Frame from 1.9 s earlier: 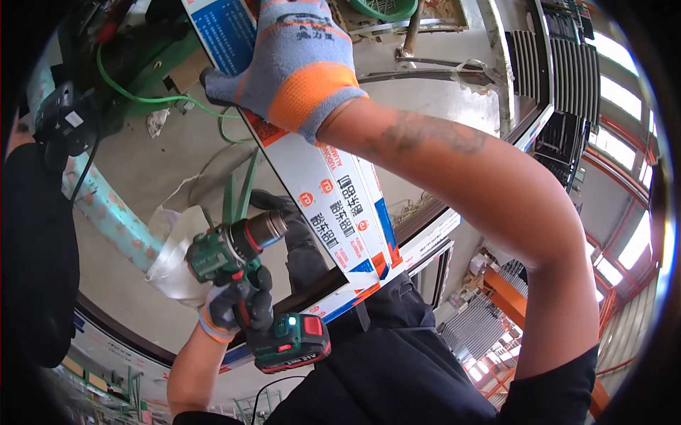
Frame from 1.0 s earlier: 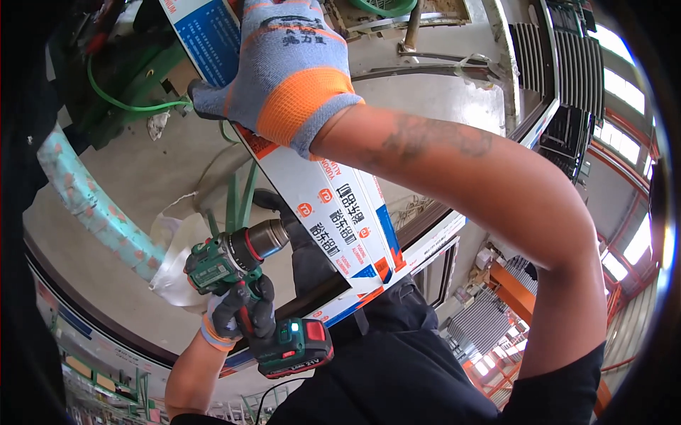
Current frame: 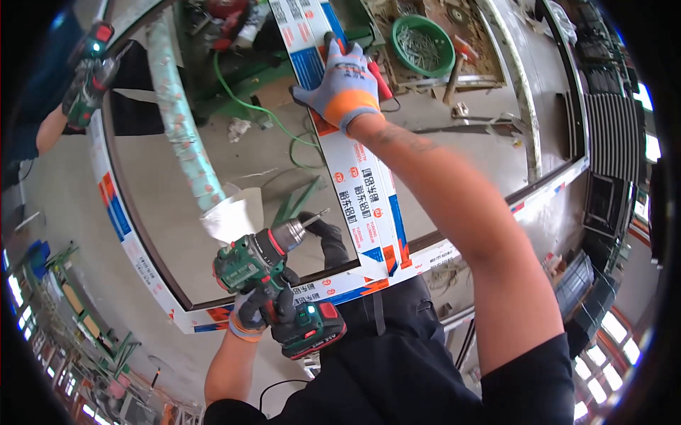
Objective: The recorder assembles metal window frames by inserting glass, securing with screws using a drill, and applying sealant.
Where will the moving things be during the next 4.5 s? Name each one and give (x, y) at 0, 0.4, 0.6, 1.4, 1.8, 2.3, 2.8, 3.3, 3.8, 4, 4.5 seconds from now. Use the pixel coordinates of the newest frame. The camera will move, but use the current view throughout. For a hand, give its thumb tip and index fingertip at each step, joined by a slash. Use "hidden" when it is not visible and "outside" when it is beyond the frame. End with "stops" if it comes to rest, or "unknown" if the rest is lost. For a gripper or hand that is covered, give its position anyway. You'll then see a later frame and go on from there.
green cordless drill: (270, 283) (367, 294) (434, 235) (527, 186) (527, 190) (528, 191) (521, 176) (408, 242) (228, 257) (224, 249) (207, 235)
small metal screw: hidden hidden hidden hidden hidden hidden hidden hidden (191, 304) (188, 301) (167, 297)
left hand: (266, 288)/(288, 272) (389, 306)/(369, 263) (445, 253)/(436, 223) (435, 125)/(431, 115) (403, 59)/(397, 57) (414, 53)/(408, 48) (430, 121)/(425, 107) (258, 295)/(241, 284) (189, 301)/(189, 294) (189, 298)/(189, 291) (167, 296)/(172, 279)
right hand: (299, 89)/(338, 36) (346, 87)/(362, 59) (453, 204)/(456, 158) (523, 192)/(524, 171) (518, 191)/(524, 169) (521, 193)/(526, 176) (507, 168)/(509, 157) (399, 254)/(368, 238) (240, 259)/(202, 264) (235, 251)/(201, 254) (212, 230)/(180, 234)

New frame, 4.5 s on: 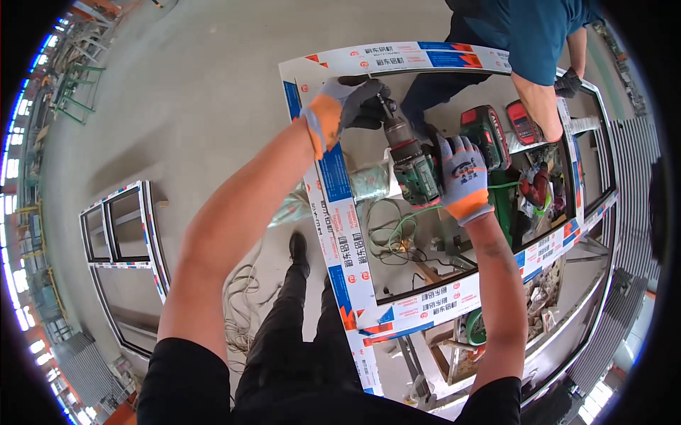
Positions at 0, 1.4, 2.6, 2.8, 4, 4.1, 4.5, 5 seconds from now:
green cordless drill: (431, 161) (403, 142) (401, 141) (403, 143) (473, 288) (465, 321) (405, 392) (334, 420)
left hand: (383, 85)/(388, 94) (367, 81)/(371, 85) (330, 46)/(317, 53) (336, 52)/(323, 58) (303, 31)/(300, 30) (243, 40)/(261, 37) (155, 172)/(214, 139) (267, 289)/(269, 290)
right hand: (435, 170)/(439, 134) (410, 146)/(406, 126) (407, 146)/(403, 124) (410, 149)/(407, 127) (467, 289)/(490, 262) (456, 319)/(481, 298) (396, 384)/(418, 378) (338, 418)/(348, 413)

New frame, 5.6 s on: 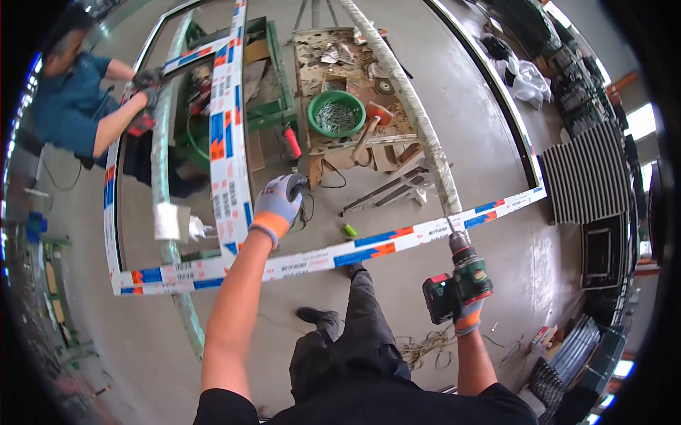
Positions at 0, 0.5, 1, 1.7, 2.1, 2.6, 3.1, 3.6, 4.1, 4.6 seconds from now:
green cordless drill: (462, 283) (461, 237) (465, 253) (462, 248) (458, 223) (378, 116) (401, 98) (388, 111) stops
large metal window frame with printed film: (228, 122) (228, 122) (228, 122) (228, 122) (228, 122) (223, 116) (220, 111) (215, 132) (224, 134) (217, 138)
left hand: (301, 192)/(298, 180) (332, 131)/(325, 128) (341, 127)/(337, 127) (331, 120)/(328, 116) (342, 127)/(330, 125) (339, 254)/(331, 245) (357, 237)/(348, 234) (354, 236)/(344, 231) (247, 311)/(231, 308) (188, 345)/(186, 345)
right hand: (451, 278)/(453, 275) (456, 236)/(458, 230) (453, 251)/(452, 233) (451, 245)/(450, 231) (455, 214)/(448, 201) (370, 126)/(373, 122) (394, 86)/(395, 87) (353, 191)/(345, 180) (375, 215)/(370, 208) (366, 224)/(363, 218)

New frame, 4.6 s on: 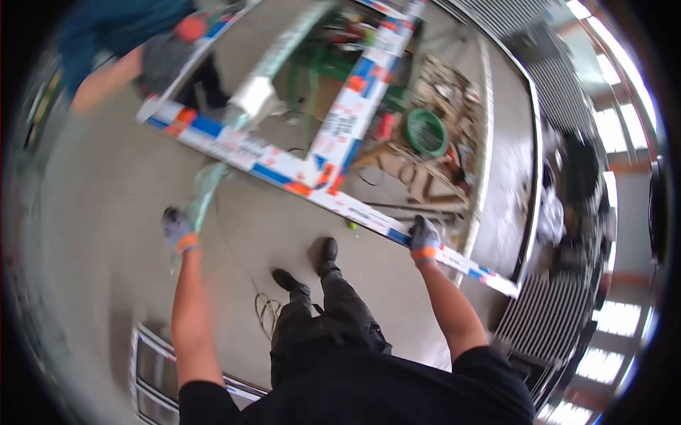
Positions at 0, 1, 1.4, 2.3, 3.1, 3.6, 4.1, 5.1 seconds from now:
left hand: (164, 217)/(160, 216) (179, 210)/(176, 217) stops

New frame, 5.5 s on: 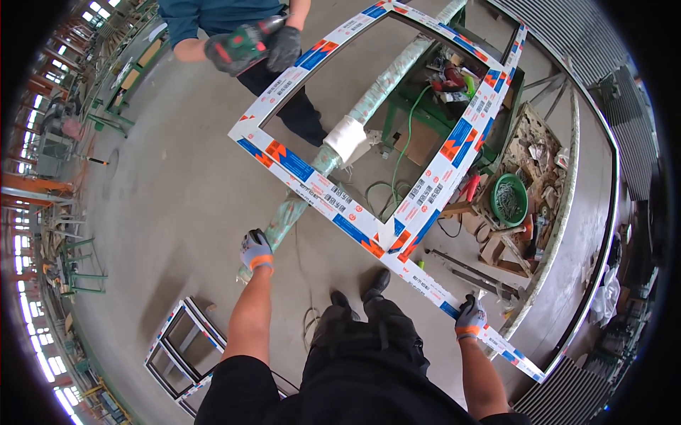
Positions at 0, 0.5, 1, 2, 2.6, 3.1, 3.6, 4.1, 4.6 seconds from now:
large metal window frame with printed film: (466, 136) (464, 136) (465, 139) (468, 135) (467, 134) (470, 135) (468, 132) (471, 132) (489, 124)
left hand: (258, 232)/(254, 235) (260, 231)/(258, 234) (264, 231)/(258, 231) (342, 264)/(336, 246) (430, 304)/(437, 281) stops

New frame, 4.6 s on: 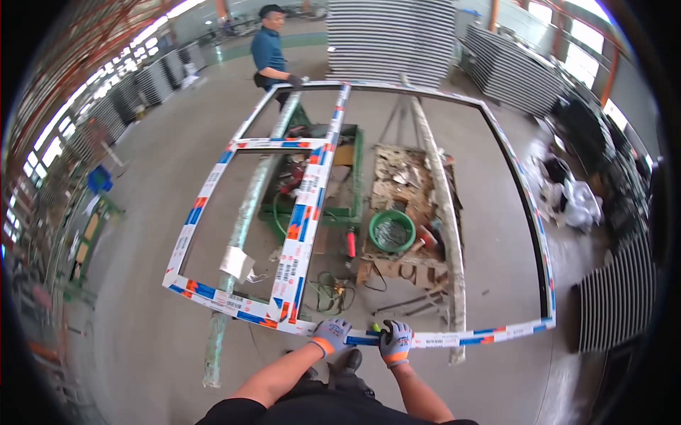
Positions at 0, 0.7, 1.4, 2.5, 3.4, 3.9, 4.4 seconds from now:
large metal window frame with printed film: (311, 197) (314, 195) (321, 195) (384, 212) (353, 189) (358, 210) (357, 216)
right hand: (384, 333)/(387, 325) (400, 388)/(400, 390) (392, 389)/(390, 391) (324, 323)/(349, 271) (401, 348)/(409, 330) (402, 353)/(408, 341) (402, 353)/(406, 342)

